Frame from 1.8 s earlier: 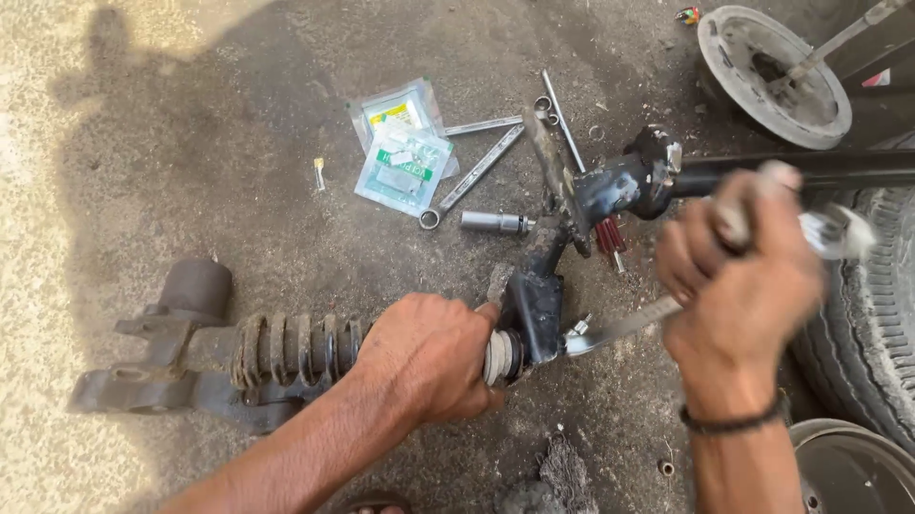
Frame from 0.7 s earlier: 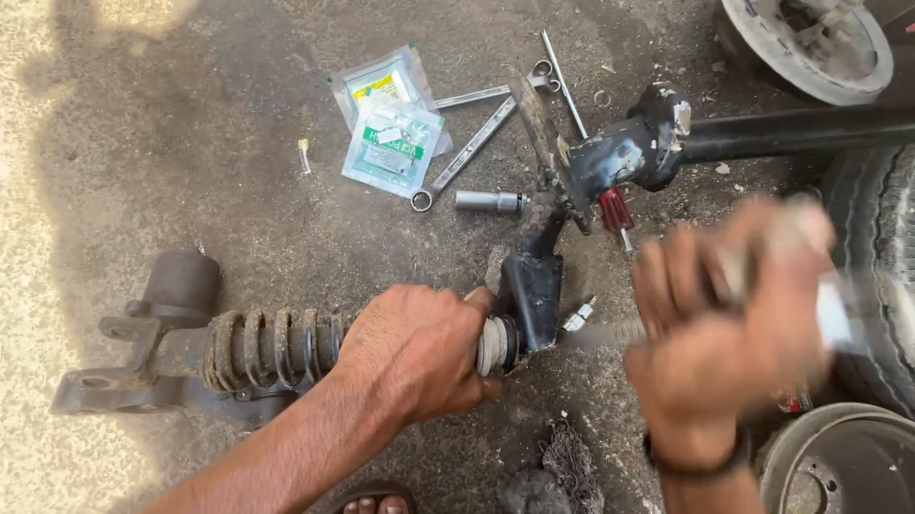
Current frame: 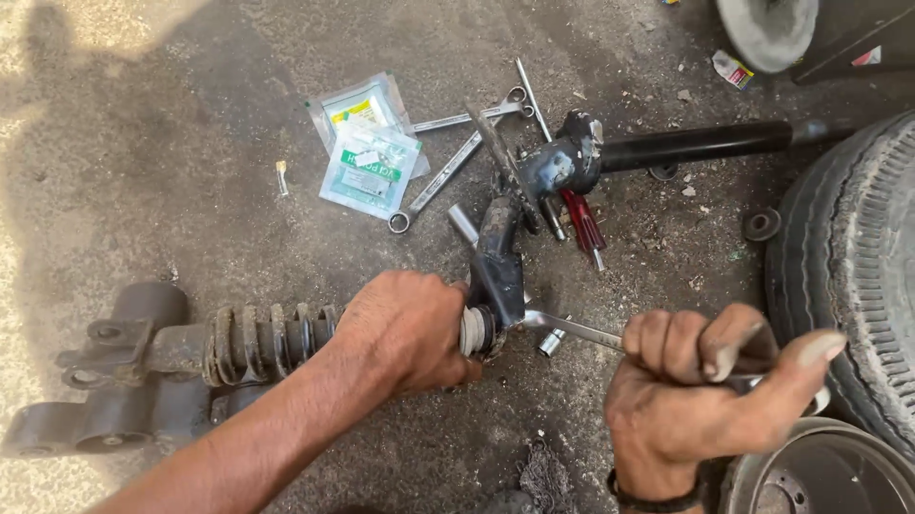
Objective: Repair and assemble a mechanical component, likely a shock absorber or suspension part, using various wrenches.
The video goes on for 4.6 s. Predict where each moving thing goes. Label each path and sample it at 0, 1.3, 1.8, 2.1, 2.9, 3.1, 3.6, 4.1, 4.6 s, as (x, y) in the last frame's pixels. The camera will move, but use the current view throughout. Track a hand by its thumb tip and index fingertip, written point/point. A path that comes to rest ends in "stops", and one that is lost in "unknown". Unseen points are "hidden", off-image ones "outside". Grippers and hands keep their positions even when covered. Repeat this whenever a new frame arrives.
shock absorber and fork assembly: (307, 340) (315, 333) (318, 324) (316, 335) (318, 334) (318, 335) (317, 333) (329, 320) (327, 333)
long double-ended ring wrench: (665, 357) (650, 333) (663, 286) (645, 382) (574, 209) (593, 238) (649, 306) (638, 365) (634, 382)
left hand: (467, 367)/(435, 321) (467, 365)/(439, 313) (471, 366)/(437, 325) (473, 373)/(439, 322) (466, 364)/(435, 309) (467, 369)/(437, 309) (472, 368)/(430, 320) (455, 352)/(428, 325) (448, 348)/(428, 330)
right hand: (850, 350)/(722, 376) (730, 260)/(694, 323) (755, 199)/(711, 269) (782, 366)/(700, 416) (594, 105)/(598, 151) (640, 115)/(622, 179) (785, 239)/(712, 287) (750, 388)/(688, 418) (746, 361)/(691, 417)

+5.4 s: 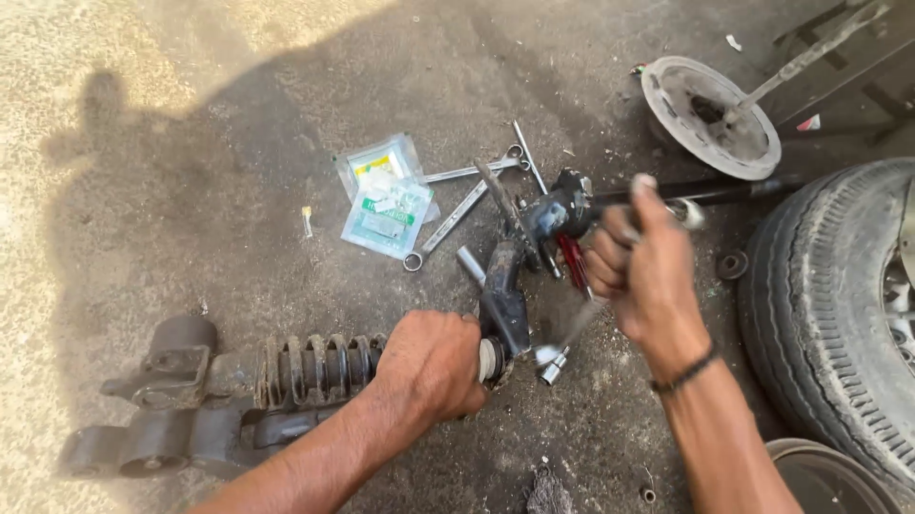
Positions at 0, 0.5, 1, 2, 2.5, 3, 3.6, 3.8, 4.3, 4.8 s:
long double-ended ring wrench: (612, 286) (630, 430) (641, 393) (640, 412) (598, 448) (592, 448) (613, 446) (616, 445) (644, 409) (620, 334)
left hand: (468, 379)/(448, 353) (468, 385)/(439, 367) (469, 376)/(452, 347) (468, 376)/(442, 363) (467, 384)/(435, 368) (467, 390)/(434, 370) (459, 375)/(437, 367) (460, 382)/(438, 368) (461, 384)/(441, 368) (468, 380)/(442, 358)
right hand: (644, 180)/(642, 243) (759, 434)/(680, 471) (736, 359)/(687, 414) (749, 398)/(692, 442) (702, 485)/outside (675, 499)/outside (697, 467)/(659, 505) (697, 454)/(662, 501) (711, 377)/(692, 433) (661, 248)/(660, 310)

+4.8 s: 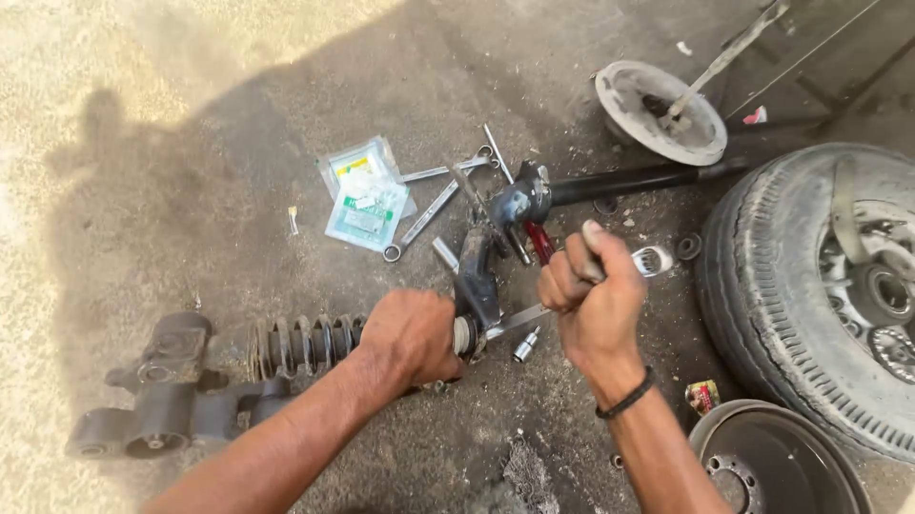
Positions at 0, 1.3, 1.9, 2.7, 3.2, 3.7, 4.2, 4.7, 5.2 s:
long double-ended ring wrench: (569, 298) (589, 354) (576, 395) (592, 328) (596, 320) (587, 336) (548, 489) (493, 479) (493, 479)
left hand: (446, 360)/(423, 342) (451, 377)/(429, 346) (444, 379)/(429, 363) (444, 371)/(430, 348) (443, 364)/(438, 344) (455, 373)/(433, 337) (459, 372)/(434, 347) (464, 371)/(435, 342) (475, 376)/(439, 339)
right hand: (596, 224)/(599, 276) (651, 311)/(628, 357) (645, 402)/(612, 447) (647, 316)/(628, 365) (645, 265)/(629, 320) (616, 296)/(607, 346) (518, 436)/(529, 458) (625, 484)/(626, 450) (554, 373)/(543, 352)

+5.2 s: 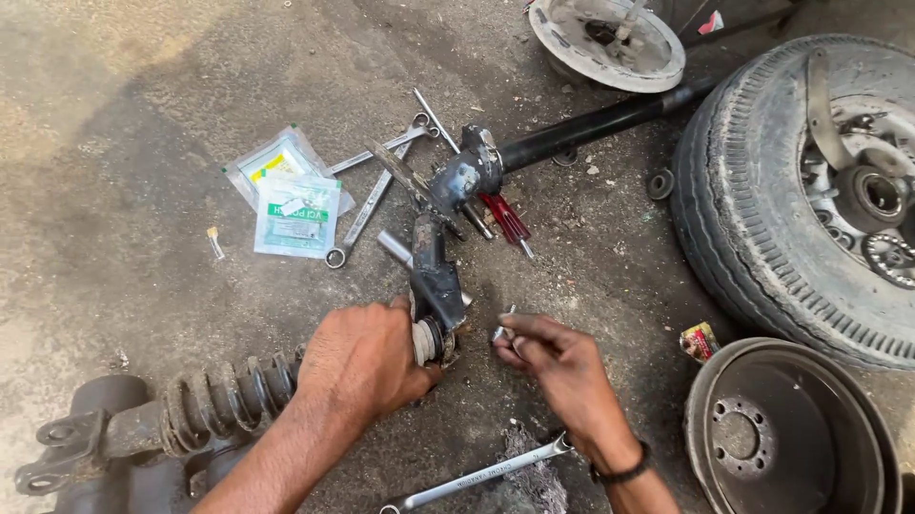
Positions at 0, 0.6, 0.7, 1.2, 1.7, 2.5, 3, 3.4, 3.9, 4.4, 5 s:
short chrome bit socket: (503, 333) (467, 332) hidden hidden hidden hidden hidden hidden hidden hidden hidden
left hand: (431, 373)/(385, 340) (423, 372)/(384, 338) (423, 371)/(384, 336) (421, 370)/(383, 341) stops
right hand: (520, 346)/(507, 326) (477, 316)/(468, 337) (479, 306)/(473, 346) (471, 313)/(469, 344) (468, 306)/(462, 339) (461, 317)/(463, 347) (463, 317)/(459, 345) (463, 320)/(454, 334) (462, 313)/(465, 343) stops

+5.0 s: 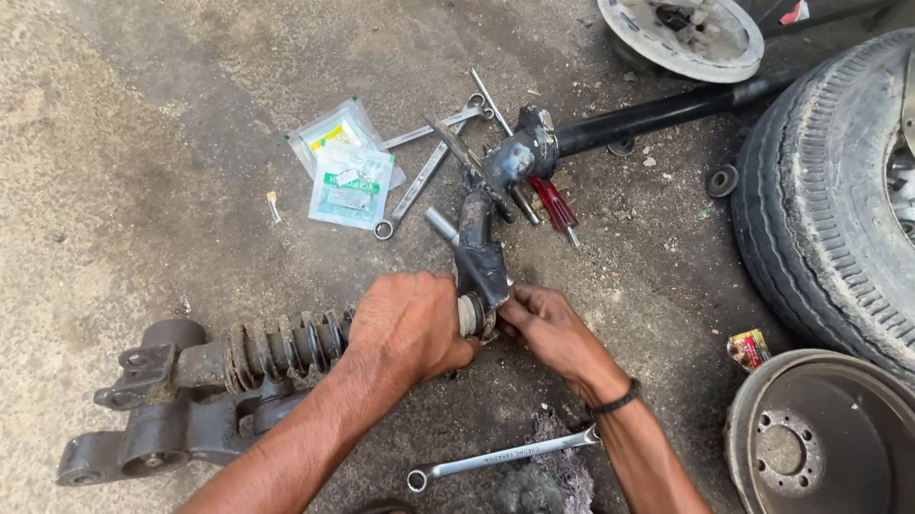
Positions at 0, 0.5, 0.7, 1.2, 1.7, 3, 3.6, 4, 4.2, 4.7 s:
long double-ended ring wrench: (506, 455) (506, 455) (506, 455) (506, 455) (506, 455) (506, 455) (538, 467) (575, 455) (581, 403) (537, 390)
right hand: (507, 300)/(503, 326) (508, 299)/(503, 323) (507, 299)/(504, 325) (507, 297)/(499, 320) (508, 296)/(499, 321) (511, 364)/(512, 369) (562, 481)/(531, 466) (569, 475)/(571, 386) (571, 419)/(567, 379) (532, 394)/(533, 350)

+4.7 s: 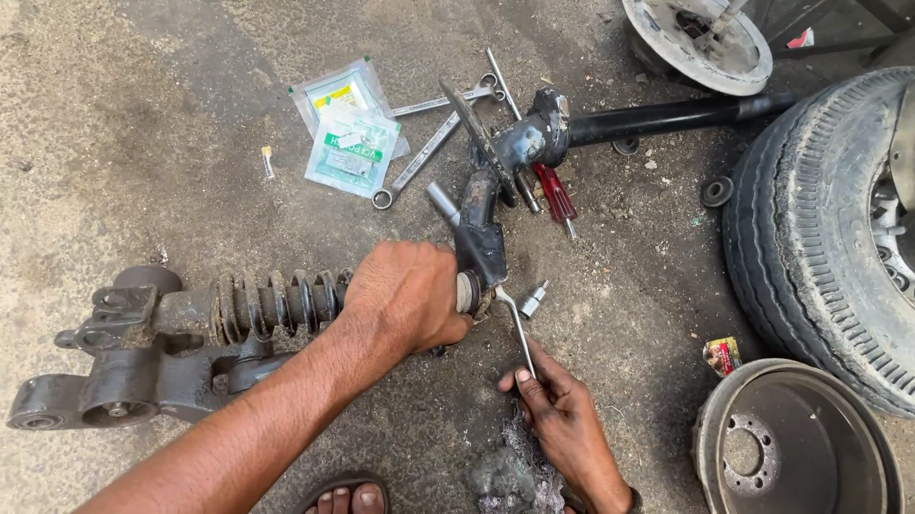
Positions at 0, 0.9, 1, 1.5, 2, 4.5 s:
shock absorber and fork assembly: (312, 301) (322, 300) (325, 299) (324, 295) (341, 306) (338, 329)
long double-ended ring wrench: (530, 374) (526, 371) (524, 368) (525, 369) (546, 361) (609, 398)
left hand: (450, 322)/(420, 298) (453, 321)/(412, 309) (452, 318)/(413, 306) (454, 318)/(419, 302) (452, 316)/(435, 290) (464, 322)/(438, 302)
right hand: (520, 378)/(524, 337) (521, 379)/(521, 343) (522, 380)/(520, 346) (526, 381)/(527, 345) (553, 376)/(547, 385) (738, 442)/(716, 455)

